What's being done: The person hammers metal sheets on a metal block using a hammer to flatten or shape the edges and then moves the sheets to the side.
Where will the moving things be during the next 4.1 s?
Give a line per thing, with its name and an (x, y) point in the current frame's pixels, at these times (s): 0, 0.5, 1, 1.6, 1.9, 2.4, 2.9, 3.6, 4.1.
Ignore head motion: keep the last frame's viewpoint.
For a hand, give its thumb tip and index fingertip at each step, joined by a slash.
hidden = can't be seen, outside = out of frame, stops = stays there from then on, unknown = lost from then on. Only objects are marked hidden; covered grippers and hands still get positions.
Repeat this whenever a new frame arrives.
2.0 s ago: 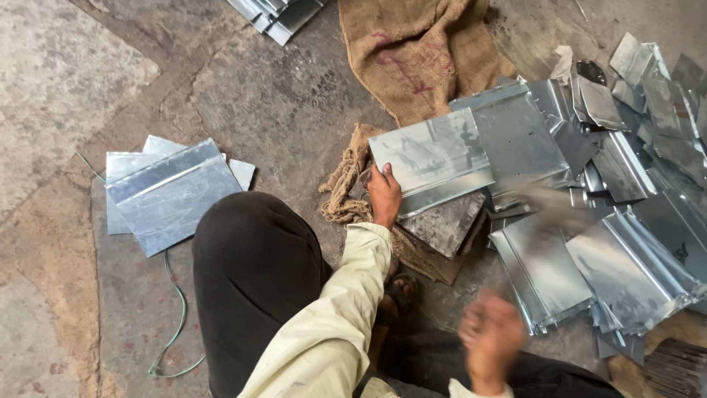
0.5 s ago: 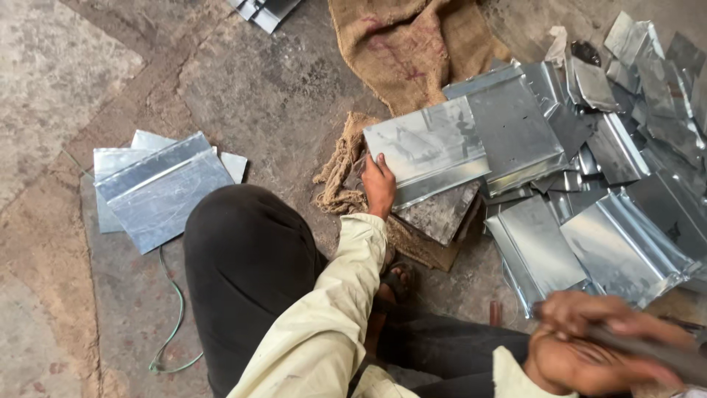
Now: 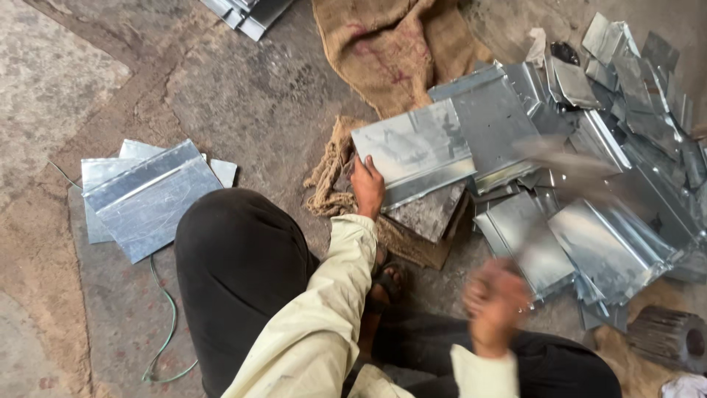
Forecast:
ridged galvanized metal sheet: (414, 153) (416, 154) (413, 154) (412, 158) (409, 164) (388, 166) (396, 173) (395, 194) (394, 195)
hammer: (547, 210) (430, 232) (409, 239) (625, 364) (453, 230) (657, 374) (465, 244) (468, 238) (444, 237)
left hand: (369, 158)/(366, 158) (369, 156)/(365, 154) (368, 159)/(366, 159) (365, 163)/(364, 159) (364, 163)/(359, 159) (365, 180)/(343, 182) (369, 185)/(322, 183) (393, 222)/(374, 171) (401, 226)/(388, 174)
right hand: (509, 285)/(497, 281) (437, 270)/(426, 280) (423, 277)/(419, 281) (535, 316)/(518, 293) (451, 266)/(440, 281) (502, 282)/(497, 268) (453, 262)/(445, 277) (453, 263)/(440, 273) (433, 261)/(432, 253)

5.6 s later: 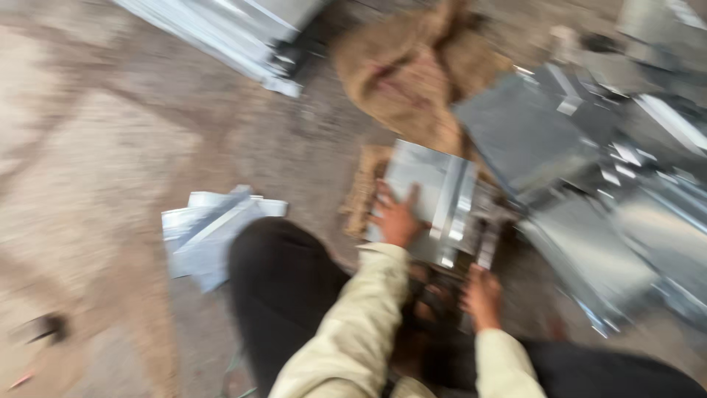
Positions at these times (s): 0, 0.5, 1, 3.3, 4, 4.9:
ridged galvanized metal sheet: (424, 202) (432, 189) (419, 193) hidden (439, 184) (447, 178)
hammer: (489, 243) (480, 240) (470, 236) hidden hidden hidden
left hand: (432, 227)/(412, 190) (448, 221)/(447, 195) (425, 229)/(443, 209) unknown

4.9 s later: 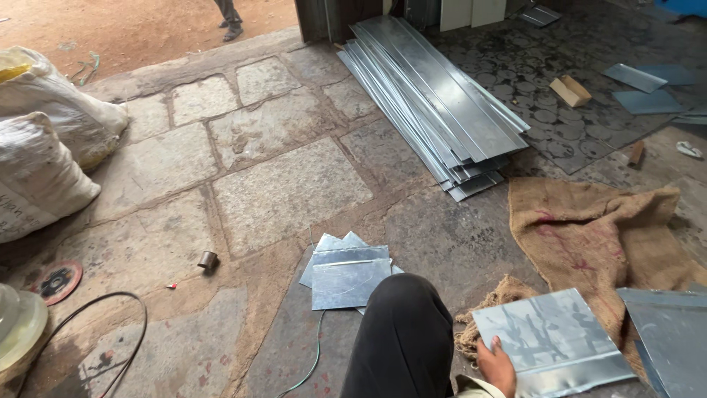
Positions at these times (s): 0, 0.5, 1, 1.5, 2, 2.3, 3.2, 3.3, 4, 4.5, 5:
ridged galvanized metal sheet: (552, 346) (544, 332) (526, 352) (531, 343) (530, 339) (533, 340) (526, 349) (529, 344) (525, 352) (525, 353) (530, 345)
left hand: (495, 334)/(492, 334) (506, 333)/(471, 322) (504, 356)/(462, 339) (507, 345)/(467, 330) (506, 339)/(472, 325) (503, 344)/(467, 327) (496, 349)/(463, 333) (501, 346)/(467, 329) stops
right hand: (505, 335)/(485, 318) (509, 337)/(491, 343) outside outside outside outside outside outside outside outside outside

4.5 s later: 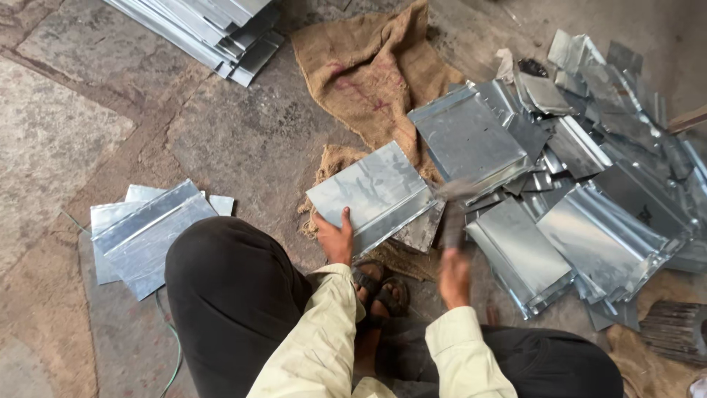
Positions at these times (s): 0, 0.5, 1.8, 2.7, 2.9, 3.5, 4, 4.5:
ridged galvanized metal sheet: (371, 199) (373, 191) (378, 189) (388, 178) (388, 178) (383, 180) stops
hammer: (454, 224) (632, 322) (511, 215) (570, 252) (439, 236) (479, 218) (492, 222) (489, 226)
left hand: (347, 209)/(322, 211) (347, 204)/(320, 205) (351, 197)/(326, 199) (361, 189)/(333, 192) (361, 188)/(333, 187) (358, 195)/(334, 192) (352, 198)/(326, 195) (353, 197)/(326, 195)
right hand: (448, 243)/(442, 258) (637, 356)/(593, 303) (492, 255)/(481, 265) (495, 272)/(483, 269) (437, 269)/(429, 279) (471, 257)/(457, 268) (479, 255)/(464, 266) (480, 257)/(465, 267)

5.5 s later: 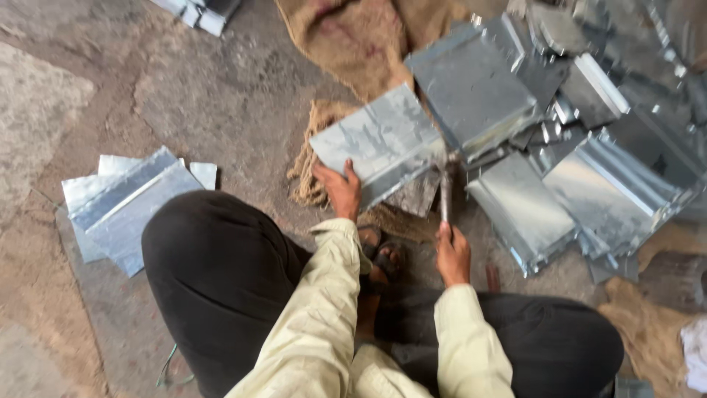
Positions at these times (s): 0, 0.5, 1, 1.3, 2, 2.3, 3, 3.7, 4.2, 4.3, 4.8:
ridged galvanized metal sheet: (378, 147) (549, 161) (612, 194) (617, 202) (655, 198) (600, 182) (446, 145) (404, 142) (397, 98) (398, 103) (380, 105)
hammer: (446, 195) (453, 204) (436, 205) (440, 208) (434, 204) (435, 197) (460, 196) (447, 183) (441, 191) (432, 187) (435, 197)
left hand: (350, 161)/(320, 160) (372, 148)/(339, 146) (372, 154)/(336, 153) (368, 154)/(333, 152) (374, 152)/(336, 152) (386, 157)/(331, 154) (375, 150)/(332, 149) (374, 147)/(334, 147) (374, 137)/(334, 142) (374, 133)/(334, 139) (372, 134)/(329, 144)
right hand: (444, 225)/(438, 239) (463, 232)/(444, 244) (438, 235)/(441, 231) (448, 235)/(440, 233) (443, 233)/(446, 230) (442, 230)/(452, 221) (447, 229)/(467, 207) (444, 204)/(457, 184) (440, 215)/(451, 197) (430, 211)/(440, 191) (427, 224)/(435, 209)

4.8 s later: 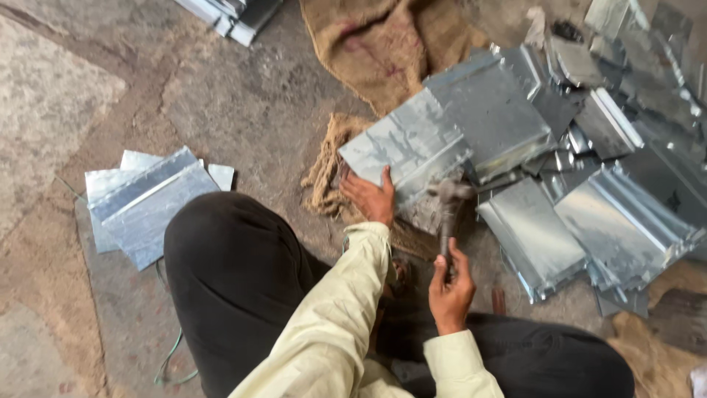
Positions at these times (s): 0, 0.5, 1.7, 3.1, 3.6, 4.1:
ridged galvanized metal sheet: (404, 149) (405, 147) (462, 304) stops
hammer: (447, 230) (422, 235) (425, 268) stops
left hand: (386, 166)/(344, 174) (374, 166)/(349, 169) (372, 222)/(340, 214) unknown
right hand: (440, 258)/(448, 243) (430, 260)/(437, 247) (434, 268)/(437, 257) unknown

